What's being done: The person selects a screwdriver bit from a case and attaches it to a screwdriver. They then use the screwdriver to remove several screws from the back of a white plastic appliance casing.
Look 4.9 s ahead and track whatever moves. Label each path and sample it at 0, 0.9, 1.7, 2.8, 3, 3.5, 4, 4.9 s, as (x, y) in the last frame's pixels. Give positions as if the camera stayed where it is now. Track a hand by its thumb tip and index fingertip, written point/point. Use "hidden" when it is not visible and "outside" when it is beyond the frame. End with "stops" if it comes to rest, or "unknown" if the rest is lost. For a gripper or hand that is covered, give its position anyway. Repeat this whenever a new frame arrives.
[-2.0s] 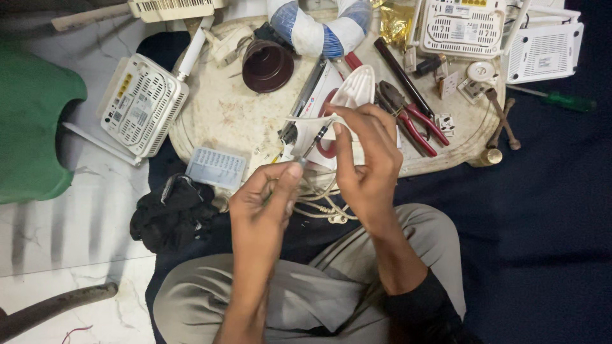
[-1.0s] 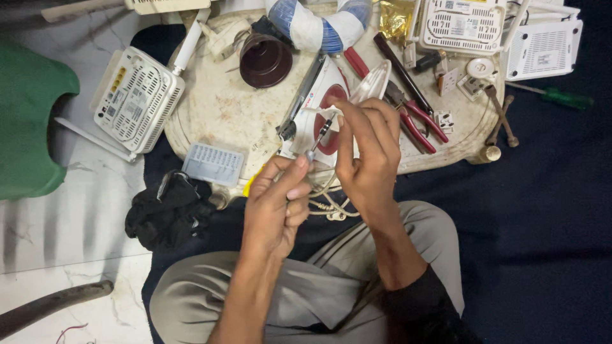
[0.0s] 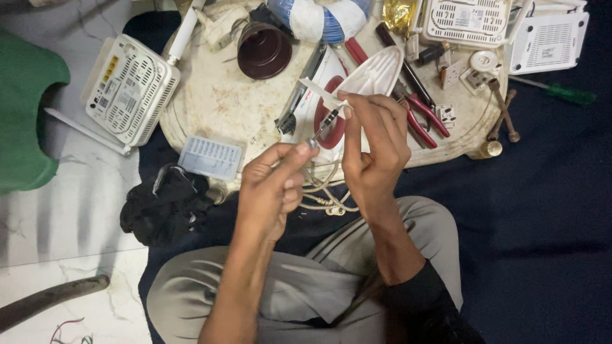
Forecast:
green-handled screwdriver: (312, 144) (313, 149) (312, 145) (315, 146) (314, 148) (314, 151) (308, 154) (310, 186)
white plastic iron cover: (361, 84) (364, 88) (369, 90) (369, 83) (364, 77) (355, 79) (329, 89) (306, 90)
left hand: (304, 150)/(309, 155) (314, 153)/(310, 156) (311, 161)/(300, 143) (317, 158)/(297, 149) (308, 150)/(309, 146) (320, 159)/(307, 137) (297, 148)/(317, 144) (313, 159)/(318, 154)
right hand: (350, 111)/(348, 97) (358, 112)/(357, 95) (357, 113)/(362, 95) (359, 107)/(362, 91) (359, 109)/(362, 95) (350, 113)/(353, 97) (341, 114)/(340, 96) (327, 137)/(332, 127)

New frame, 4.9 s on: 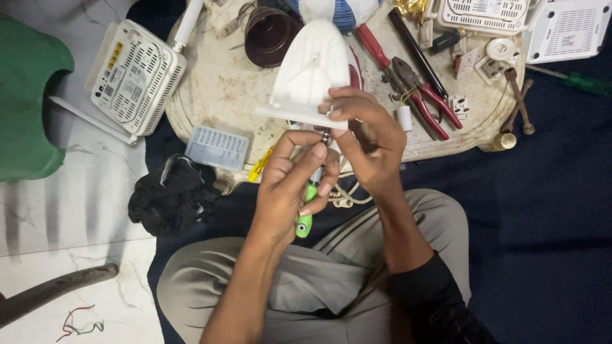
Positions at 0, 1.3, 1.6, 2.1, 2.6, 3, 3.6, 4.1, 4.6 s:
white plastic iron cover: (311, 76) (340, 75) (336, 74) (331, 70) (331, 69) (330, 69) (326, 69) (315, 78) (315, 90)
left hand: (318, 150)/(323, 145) (326, 167)/(327, 155) (325, 166)/(325, 152) (322, 161)/(324, 149) (322, 160)/(324, 148) (321, 160)/(323, 148) (319, 160)/(321, 148) (313, 150)/(317, 146) (319, 164)/(322, 146)
right hand: (333, 127)/(338, 116) (357, 145)/(362, 146) (353, 145)/(360, 144) (349, 140)/(356, 139) (347, 138)/(353, 138) (346, 136)/(353, 138) (345, 135)/(351, 136) (340, 130)/(346, 122) (337, 120)/(341, 103)

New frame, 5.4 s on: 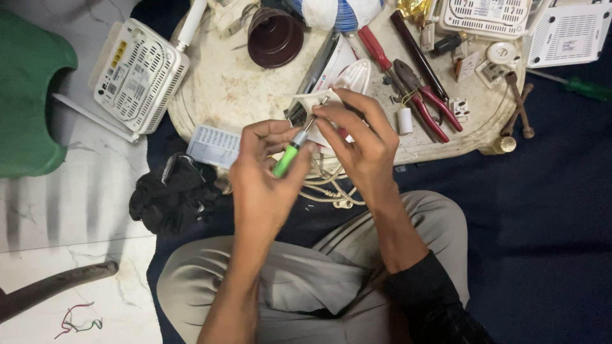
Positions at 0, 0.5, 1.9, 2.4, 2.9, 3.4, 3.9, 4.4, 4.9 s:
green-handled screwdriver: (298, 140) (308, 134) (318, 137) (316, 136) (313, 139) (320, 136) (315, 135) (315, 137) (322, 135)
white plastic iron cover: (335, 92) (335, 90) (351, 80) (353, 82) (352, 77) (355, 82) (355, 73) (355, 75) (350, 79)
left hand: (310, 146)/(287, 123) (310, 149)/(299, 131) (324, 148)/(306, 139) (320, 145)/(309, 135) (303, 143)/(305, 144) (317, 148)/(304, 143) (306, 143)/(294, 145) (307, 144)/(297, 149) (327, 146)/(308, 144)
right hand: (318, 118)/(322, 106) (337, 104)/(376, 68) (352, 102)/(354, 83) (350, 104)/(351, 85) (350, 106)/(351, 87) (355, 104)/(361, 85) (353, 101)/(355, 84) (356, 107)/(354, 90) (357, 103)/(360, 85)

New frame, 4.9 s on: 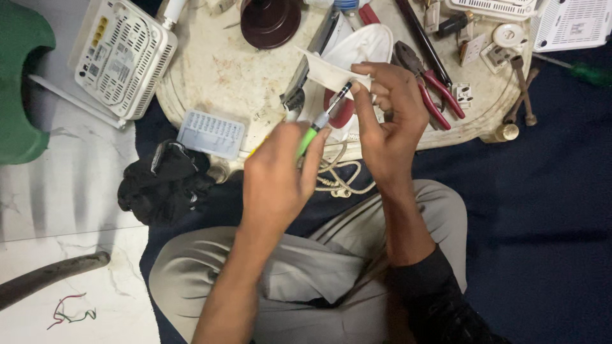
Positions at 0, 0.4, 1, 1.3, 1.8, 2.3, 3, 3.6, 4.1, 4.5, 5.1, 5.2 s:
white plastic iron cover: (350, 61) (354, 62) (350, 68) (351, 62) (354, 67) (360, 61) (342, 78) (339, 79) (341, 75) (347, 74) (352, 74) (352, 73)
left hand: (325, 135)/(304, 133) (305, 127)/(300, 141) (319, 135)/(309, 132) (300, 124)/(308, 136) (319, 136)/(306, 115) (320, 144)/(305, 148) (321, 140)/(309, 141) (320, 141)/(305, 131) (300, 126)/(306, 141) (312, 140)/(302, 120) (315, 146)/(301, 144) (312, 142)/(299, 146)
right hand: (356, 87)/(360, 68) (352, 89)/(351, 72) (355, 88)/(359, 66) (349, 89)/(347, 67) (361, 87)/(369, 63) (358, 86)/(361, 66) (351, 89)/(352, 66) (347, 92)/(351, 71) (342, 91)/(342, 71) (353, 89)/(357, 65) stops

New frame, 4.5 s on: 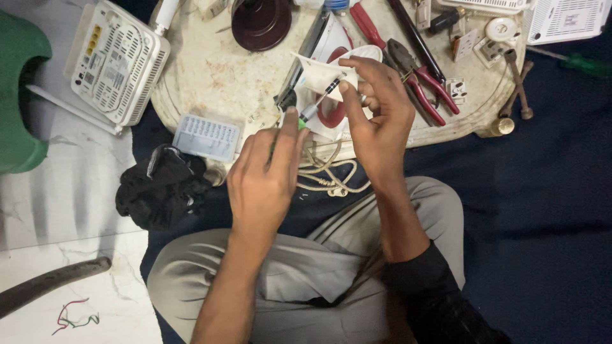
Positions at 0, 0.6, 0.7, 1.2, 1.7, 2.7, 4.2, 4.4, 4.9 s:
green-handled screwdriver: (307, 115) (311, 120) (310, 120) (310, 119) (319, 120) (317, 122) (298, 126) (305, 125) (304, 127)
left hand: (304, 138)/(293, 118) (307, 143)/(293, 142) (304, 140)/(291, 144) (299, 137)/(290, 137) (318, 140)/(300, 139) (314, 147)/(297, 142) (284, 127)/(286, 144) (306, 140)/(289, 138) (304, 143)/(293, 144)
right hand: (343, 86)/(346, 61) (345, 88)/(344, 65) (344, 88)/(345, 66) (346, 85)/(349, 65) (349, 86)/(350, 68) (348, 87)/(350, 66) (335, 89)/(333, 72) (340, 90)/(340, 70) (340, 92)/(339, 77)

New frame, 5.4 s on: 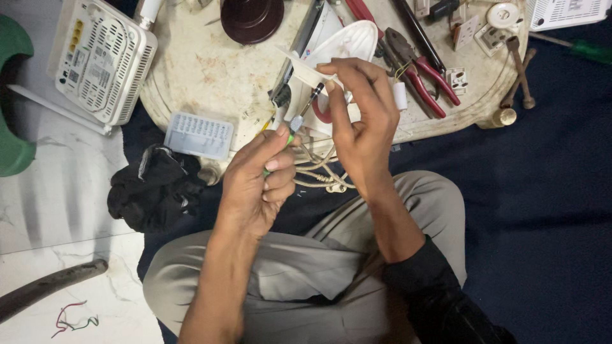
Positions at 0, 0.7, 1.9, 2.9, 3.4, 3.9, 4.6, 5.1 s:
green-handled screwdriver: (295, 125) (298, 123) (300, 120) (296, 122) (308, 140) (305, 141) (285, 126) (282, 115)
white plastic iron cover: (335, 57) (333, 59) (342, 56) (345, 38) (361, 46) (343, 48) (308, 91) (311, 89)
left hand: (281, 129)/(287, 142) (299, 136)/(289, 139) (282, 128)/(290, 140) (281, 127)/(284, 141) (299, 149)/(300, 140) (305, 152)/(304, 142) (300, 130)/(290, 134) (297, 117)/(294, 122)
right hand: (332, 85)/(327, 65) (334, 84)/(330, 63) (340, 82)/(339, 61) (341, 81)/(335, 64) (359, 104)/(373, 122) (348, 98)/(362, 102) (341, 88)/(338, 72) (339, 91)/(340, 75)

